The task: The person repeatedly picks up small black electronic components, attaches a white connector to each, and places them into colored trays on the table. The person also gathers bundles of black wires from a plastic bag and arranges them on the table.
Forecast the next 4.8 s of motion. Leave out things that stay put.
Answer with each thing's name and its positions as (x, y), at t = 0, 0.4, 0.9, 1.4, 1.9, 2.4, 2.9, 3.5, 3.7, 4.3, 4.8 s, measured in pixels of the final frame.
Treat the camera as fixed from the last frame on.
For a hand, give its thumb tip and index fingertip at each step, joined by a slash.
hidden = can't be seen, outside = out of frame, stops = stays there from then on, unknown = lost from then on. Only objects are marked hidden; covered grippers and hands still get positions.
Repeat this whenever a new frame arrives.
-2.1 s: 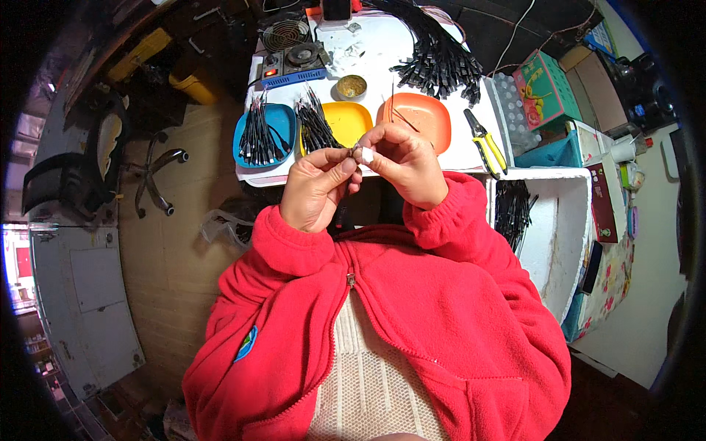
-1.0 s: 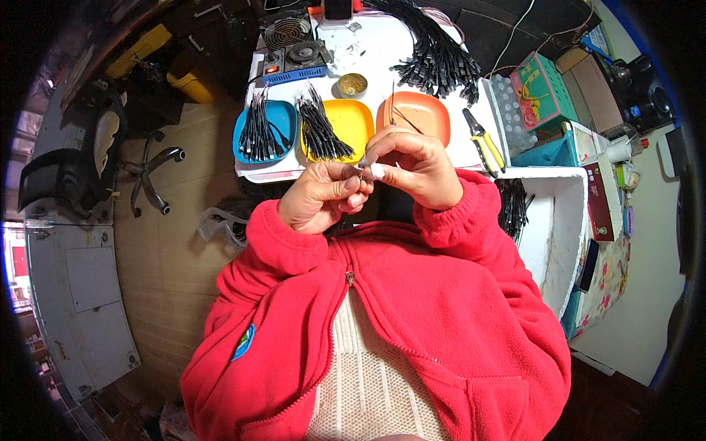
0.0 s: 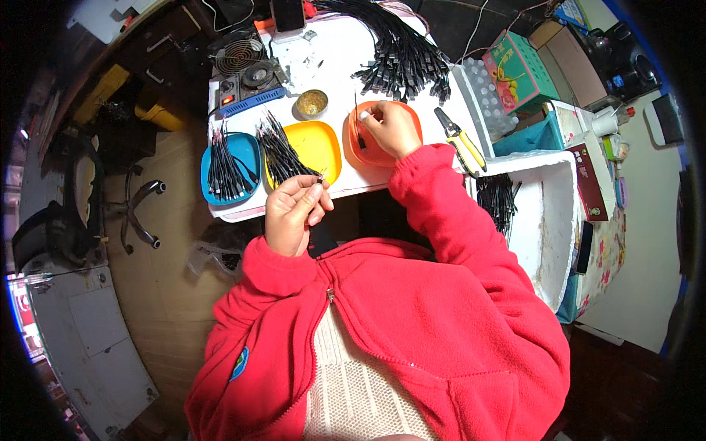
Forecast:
short black cable with stripped end: (319, 184) (304, 190) (328, 174) (335, 182) (340, 184) (342, 183) (322, 172) (309, 149) (279, 136) (342, 211) (346, 209)
short black cable with connector: (357, 123) (348, 133) (329, 182) (336, 185) (341, 186) (341, 183) (320, 167) (310, 156) (282, 143) (344, 218) (347, 214)
long black USB cable: hidden hidden hidden hidden hidden hidden hidden (331, 85) (301, 182) (342, 211) (346, 209)
left hand: (317, 187)/(323, 185) (299, 166)/(306, 162) (324, 171)/(332, 160) (334, 185)/(338, 179) (332, 189)/(341, 185) (339, 188)/(348, 197) (318, 174)/(328, 181) (298, 125)/(315, 123) (265, 96)/(280, 100) (334, 247)/(347, 249) (342, 215)/(352, 210)
right hand: (360, 119)/(368, 121) (347, 128)/(355, 132) (338, 194)/(342, 190) (352, 176)/(351, 170) (356, 169)/(348, 167) (355, 160)/(348, 163) (409, 44)/(413, 43) (357, 145)/(362, 139) (335, 233)/(336, 222) (361, 178)/(348, 168) (363, 215)/(360, 200)

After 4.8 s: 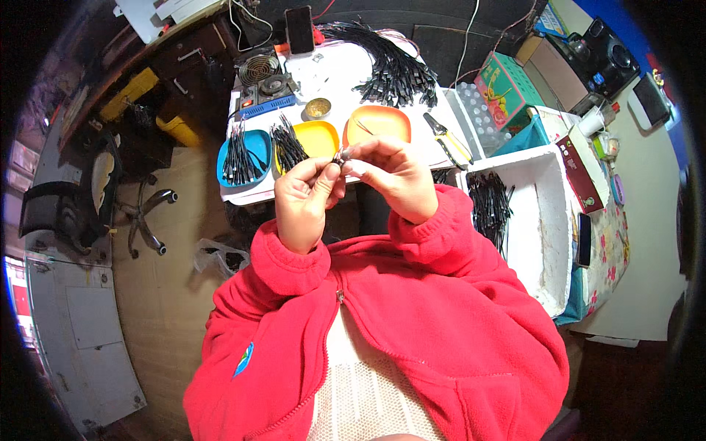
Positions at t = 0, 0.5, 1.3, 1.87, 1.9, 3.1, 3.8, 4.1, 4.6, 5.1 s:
short black cable with stripped end: (339, 162) (344, 170) (353, 187) (347, 182) (346, 182) (361, 207) (362, 211) (363, 208) (355, 210) (354, 227)
short black cable with connector: (339, 162) (344, 170) (353, 187) (347, 182) (346, 182) (361, 207) (362, 211) (363, 208) (355, 210) (354, 227)
long black USB cable: (339, 162) (344, 170) (353, 187) (347, 182) (346, 182) (361, 207) (362, 211) (363, 208) (355, 210) (354, 227)
left hand: (335, 167)/(344, 165) (338, 177)/(350, 173) (346, 192)/(355, 194) (341, 188)/(350, 193) (340, 188)/(349, 194) (355, 213)/(356, 217) (357, 220)/(357, 216) (352, 219)/(355, 210) (350, 219)/(355, 222) (345, 230)/(352, 227)
right hand: (352, 166)/(350, 156) (362, 167)/(356, 158) (356, 177)/(344, 170) (353, 166)/(342, 161) (355, 161)/(345, 159) (377, 209)/(375, 199) (375, 213)/(374, 205) (373, 206)/(370, 210) (367, 216)/(365, 202) (368, 227)/(365, 221)

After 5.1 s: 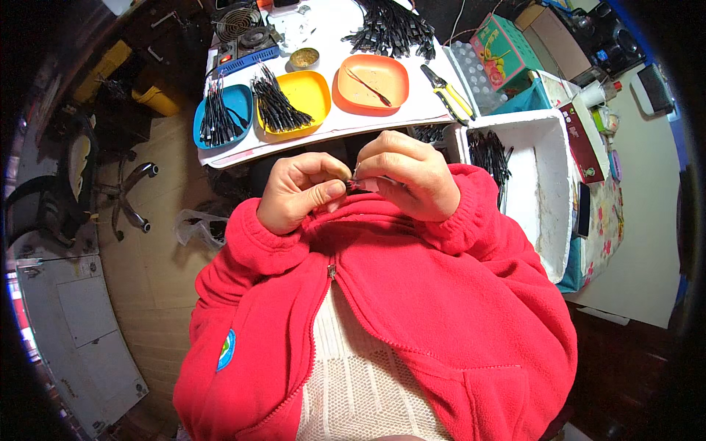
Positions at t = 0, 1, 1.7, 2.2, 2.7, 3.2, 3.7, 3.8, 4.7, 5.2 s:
short black cable with stripped end: (351, 184) (360, 190) (359, 185) (353, 188) (354, 180) (347, 161) (333, 139) (336, 132) (337, 88) (304, 52)
short black cable with connector: (351, 184) (360, 190) (359, 185) (353, 188) (354, 180) (347, 161) (333, 139) (336, 132) (337, 88) (304, 52)
long black USB cable: (351, 184) (360, 190) (359, 185) (353, 188) (354, 180) (347, 161) (333, 139) (336, 132) (337, 88) (282, 132)
left hand: (341, 187)/(349, 184) (345, 193)/(351, 188) (347, 190)/(350, 182) (336, 185)/(352, 184) (343, 191)/(350, 180) (337, 172)/(338, 159) (326, 147)/(331, 140) (327, 140)/(334, 132) (330, 96)/(335, 88) (296, 54)/(294, 53)
right hand: (367, 184)/(365, 176) (370, 179)/(366, 188) (372, 177)/(364, 182) (366, 190)/(364, 179) (372, 182)/(368, 164) (361, 164)/(364, 151) (356, 129)/(351, 120) (352, 128)/(347, 116) (350, 88)/(345, 76) (373, 78)/(366, 72)

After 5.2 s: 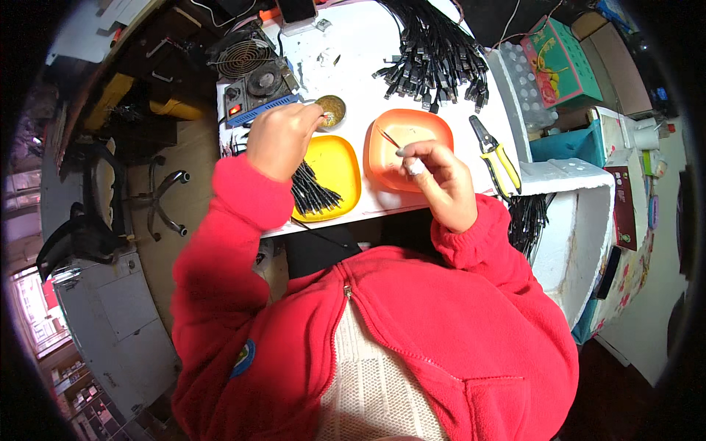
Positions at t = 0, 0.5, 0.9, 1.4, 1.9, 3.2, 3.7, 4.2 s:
short black cable with stripped end: (325, 117) (327, 107) (328, 100) (291, 92) (257, 85) (291, 161) (610, 304) hidden
short black cable with connector: (325, 117) (327, 107) (328, 100) (291, 92) (257, 85) (291, 161) (610, 304) hidden
long black USB cable: (309, 229) (289, 220) (291, 213) (290, 216) (279, 212) (293, 240) (582, 325) hidden
left hand: (315, 120)/(313, 119) (321, 117)/(318, 118) (320, 106)/(320, 99) (278, 96)/(278, 89) (251, 85)/(251, 79) (286, 170)/(281, 159) (390, 260)/(394, 208) (328, 276)/(334, 267)
right hand: (410, 166)/(403, 156) (412, 176)/(402, 168) (417, 174)/(409, 168) (413, 185)/(402, 179) (411, 188)/(398, 181) (352, 221)/(344, 179) (601, 315)/(580, 306) (541, 219)/(540, 230)

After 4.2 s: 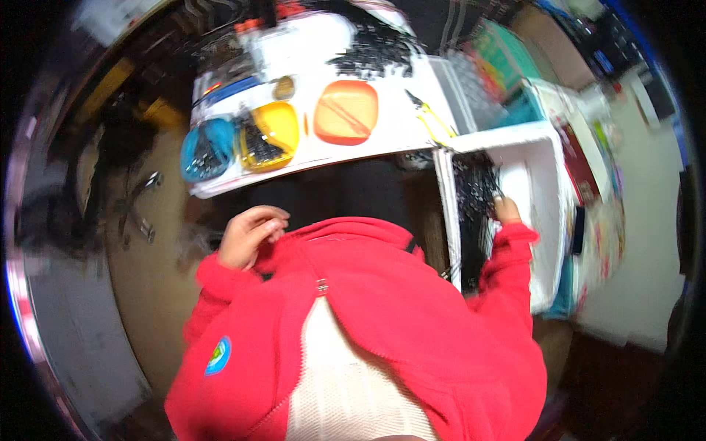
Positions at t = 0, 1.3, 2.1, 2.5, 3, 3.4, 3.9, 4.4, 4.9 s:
clear plastic bag: hidden (207, 241) (228, 267) (222, 266) (244, 263) (244, 265) stops
bundle of black wires: hidden (208, 239) (223, 261) (218, 263) (256, 257) (259, 256) (258, 258) (261, 259) (254, 265)
left hand: (274, 225)/(281, 218) (207, 277)/(210, 277) (220, 301)/(229, 299) (239, 265)/(238, 261) (242, 254)/(241, 253) stops
right hand: (493, 193)/(495, 206) (366, 200)/(377, 214) (382, 187)/(392, 201) (381, 188)/(389, 198) (372, 198)/(380, 211) (374, 196)/(382, 207) (373, 197)/(380, 208) (377, 202)/(384, 212) (371, 200)/(379, 211)

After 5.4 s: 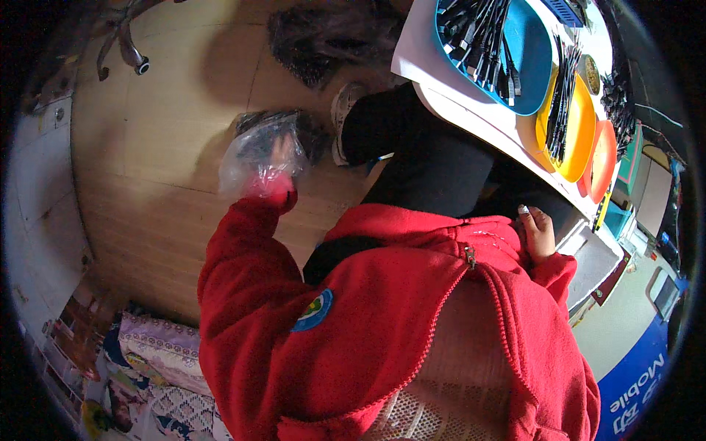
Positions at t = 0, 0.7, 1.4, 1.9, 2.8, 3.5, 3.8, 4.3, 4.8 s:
clear plastic bag: (265, 152) (279, 127) (267, 141) (292, 158) (344, 237) (344, 237) hidden hidden hidden
bundle of black wires: (270, 141) (275, 143) (279, 145) (279, 150) (542, 252) (535, 280) (537, 270) (538, 294) (545, 289)
left hand: (289, 148)/(285, 131) (289, 128)/(282, 116) (273, 147)/(262, 133) (268, 171)/(248, 141) (515, 225)/(554, 223) (528, 255)/(537, 255) (530, 253)/(536, 253) (532, 268)/(549, 264) (490, 247)/(512, 254)
right hand: (521, 207)/(517, 218) (518, 207)/(515, 218) (509, 200)/(507, 215) (501, 187)/(495, 201) (509, 285)/(512, 267) (610, 270)/(583, 264) (576, 230)/(531, 212) (545, 297)/(527, 231) (521, 302)/(526, 257)

